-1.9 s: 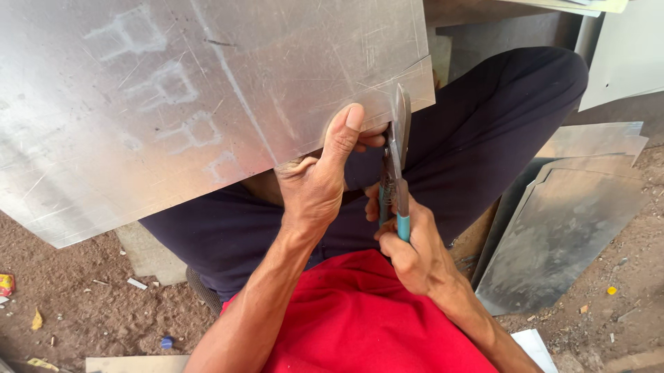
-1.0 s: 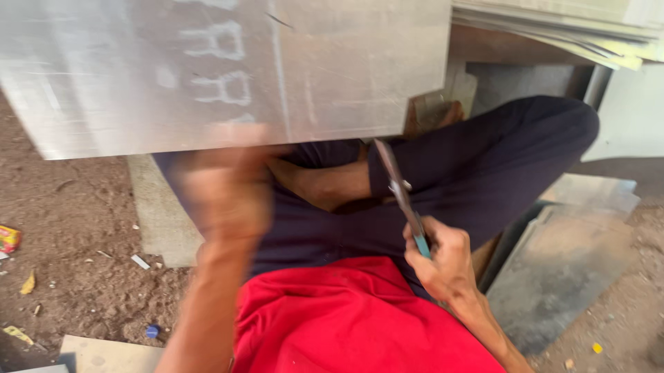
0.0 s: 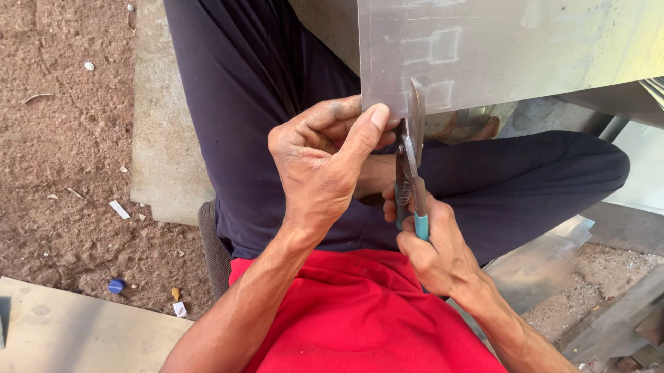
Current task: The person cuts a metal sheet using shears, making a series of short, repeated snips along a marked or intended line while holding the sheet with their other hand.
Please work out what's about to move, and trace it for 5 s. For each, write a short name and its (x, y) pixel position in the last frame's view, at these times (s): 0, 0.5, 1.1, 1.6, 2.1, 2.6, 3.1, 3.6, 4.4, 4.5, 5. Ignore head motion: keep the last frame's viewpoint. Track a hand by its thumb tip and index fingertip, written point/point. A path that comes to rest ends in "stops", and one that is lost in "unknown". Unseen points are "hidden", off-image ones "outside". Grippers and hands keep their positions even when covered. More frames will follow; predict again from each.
tin snips with teal handles: (411, 161) (407, 167) (486, 203) (485, 197) (479, 210) (477, 223) (372, 182) (357, 147) (410, 196) (457, 202) (462, 186)
metal sheet with white marks: (503, 44) (525, 58) (434, 61) (426, 71) (425, 55) (370, 39) (447, 24) outside (394, 32) (358, 11) (369, 47)
left hand: (377, 112)/(378, 99) outside/(355, 62) (526, 146)/(517, 146) (511, 154)/(504, 145) (554, 143)/(522, 122) (234, 60)/(230, 54) (269, 107)/(275, 87) (281, 96)/(285, 84) (353, 62)/(369, 69) (421, 104)/(423, 110) (478, 136)/(476, 124)
right hand: (408, 232)/(391, 201) (412, 231)/(406, 225) (454, 264)/(446, 213) (455, 248)/(447, 231) (472, 258)/(470, 249) (445, 270)/(437, 263) (374, 263)/(346, 215) (352, 230)/(337, 190) (433, 254)/(416, 241) (453, 264)/(429, 234) (435, 245)/(425, 203)

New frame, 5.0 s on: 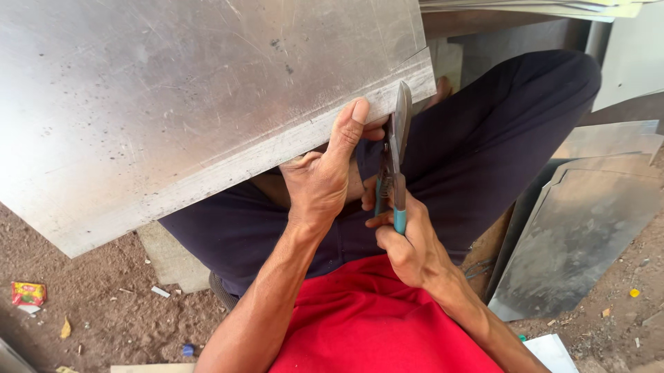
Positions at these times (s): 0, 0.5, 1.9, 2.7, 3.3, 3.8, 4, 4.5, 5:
tin snips with teal handles: (395, 161) (399, 150) (308, 168) (337, 173) (419, 164) (418, 160) (406, 176) (423, 188) (561, 301)
metal sheet with white marks: (197, 93) (194, 93) outside outside (227, 87) (228, 88) (192, 80) (214, 35) outside
left hand: (361, 115)/(360, 101) (357, 117)/(354, 103) (207, 159)/(208, 141) (179, 56)/(223, 113) (395, 107)/(397, 95) (392, 113)/(393, 102) (354, 112)/(355, 106) (307, 132)/(293, 108) (662, 284)/(635, 272)
right hand: (385, 233)/(367, 191) (392, 214)/(385, 201) (334, 248)/(303, 203) (368, 236)/(349, 216) (398, 239)/(384, 191) (398, 220)/(396, 216) (425, 221)/(425, 208) (419, 251)/(409, 244) (514, 314)/(514, 291)

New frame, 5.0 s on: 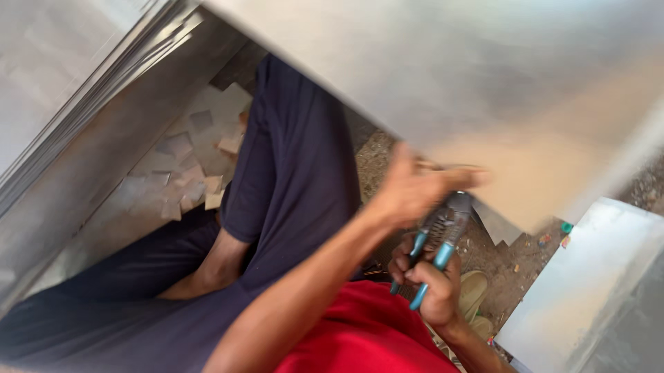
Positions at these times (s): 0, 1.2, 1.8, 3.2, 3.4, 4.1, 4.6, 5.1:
tin snips with teal handles: (441, 233) (235, 236) (132, 284) (208, 228) (203, 228) (235, 226) (214, 246) (136, 285)
metal sheet with white marks: (498, 78) (431, 116) stops
plain metal sheet: (47, 62) (1, 175) outside (1, 295) (0, 301) outside (12, 222) outside
left hand: (473, 174)/(461, 175) outside outside/(7, 323) (117, 231)/(128, 214) (123, 231)/(130, 216) (79, 234)/(78, 230) outside (2, 340)/(12, 324)
right hand: (414, 272)/(405, 252) (268, 279)/(255, 279) (181, 332)/(159, 311) (233, 291)/(213, 260) (230, 287)/(211, 262) (254, 264)/(248, 258) (250, 289)/(241, 286) (183, 332)/(159, 306)

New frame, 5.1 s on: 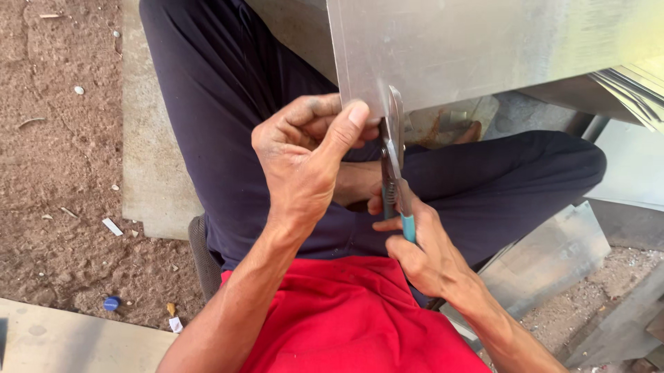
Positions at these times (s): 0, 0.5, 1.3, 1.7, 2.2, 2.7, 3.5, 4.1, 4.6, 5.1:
tin snips with teal handles: (394, 168) (393, 163) (481, 192) (477, 189) (479, 224) (441, 209) (394, 166) (407, 191) (469, 202) (465, 195)
plain metal sheet: (482, 47) (478, 59) (409, 55) (411, 64) (356, 59) (320, 47) (475, 46) (431, 64) (394, 66) (400, 74)
left hand: (357, 110)/(357, 102) (353, 98)/(346, 110) (506, 135)/(501, 129) (504, 139)/(501, 131) (523, 154)/(498, 129) (215, 75)/(207, 63) (359, 113)/(356, 103) (346, 59)/(359, 84) (493, 149)/(489, 138) (495, 153)/(491, 142)
right hand: (395, 242)/(373, 194) (396, 233)/(390, 224) (452, 257)/(441, 209) (450, 242)/(441, 226) (465, 261)/(462, 253) (427, 258)/(419, 256) (397, 237)/(380, 204) (427, 254)/(405, 227) (446, 258)/(435, 215) (443, 243)/(434, 235)

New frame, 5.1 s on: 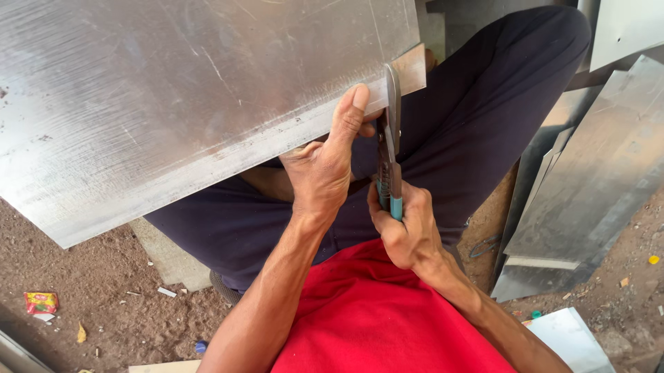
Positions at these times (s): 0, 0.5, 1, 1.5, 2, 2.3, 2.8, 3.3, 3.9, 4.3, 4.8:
tin snips with teal handles: (390, 147) (389, 158) (324, 174) (282, 158) (285, 161) (348, 190) (401, 152) (402, 146) (381, 158) (467, 251) (484, 243)
plain metal sheet: (192, 88) (115, 106) (273, 15) (244, 17) (270, 28) (165, 79) (203, 74) (202, 77) (183, 17) (483, 23) outside
left hand: (361, 102)/(358, 90) (319, 130)/(305, 113) (159, 157)/(160, 146) (176, 145)/(179, 129) (102, 59)/(142, 111) (170, 115)/(210, 146) (370, 91)/(370, 80) (368, 99)/(368, 87) (298, 127)/(271, 96) (479, 195)/(469, 177) (598, 340)/(588, 323)
right hand: (383, 210)/(377, 203) (393, 214)/(389, 206) (350, 242)/(330, 219) (308, 234)/(290, 200) (313, 224)/(314, 224) (374, 246)/(353, 218) (388, 226)/(374, 179) (394, 210)/(388, 201) (405, 225)/(398, 213) (449, 273)/(438, 263) (447, 279)/(442, 267)

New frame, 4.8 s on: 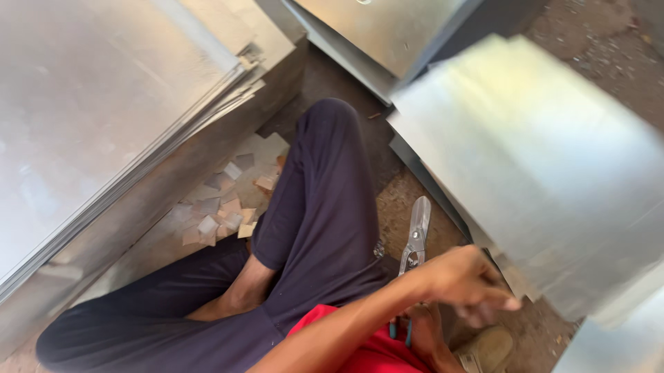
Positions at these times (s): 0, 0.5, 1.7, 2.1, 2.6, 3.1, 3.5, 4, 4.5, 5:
tin snips with teal handles: (414, 254) (339, 220) (171, 282) (189, 271) (244, 247) (231, 240) (247, 237) (257, 250) (170, 304) (157, 298)
plain metal sheet: (539, 171) (384, 191) stops
plain metal sheet: (88, 104) (25, 184) (66, 211) (94, 196) (69, 285) (78, 290) (62, 303) (48, 321) (69, 230) (62, 239)
left hand: (504, 297)/(504, 282) (33, 239)/outside (62, 336)/(67, 320) outside/(43, 308) (151, 241)/(164, 227) (159, 240)/(164, 228) (138, 259)/(139, 249) outside (53, 359)/(56, 344) (45, 360)/(51, 348)
right hand: (401, 305)/(393, 296) (355, 272)/(344, 269) (209, 325)/(199, 307) (225, 306)/(226, 302) (264, 307)/(248, 276) (252, 292)/(245, 280) (277, 264)/(277, 256) (284, 286)/(283, 287) (212, 350)/(195, 324) (196, 337)/(197, 333)

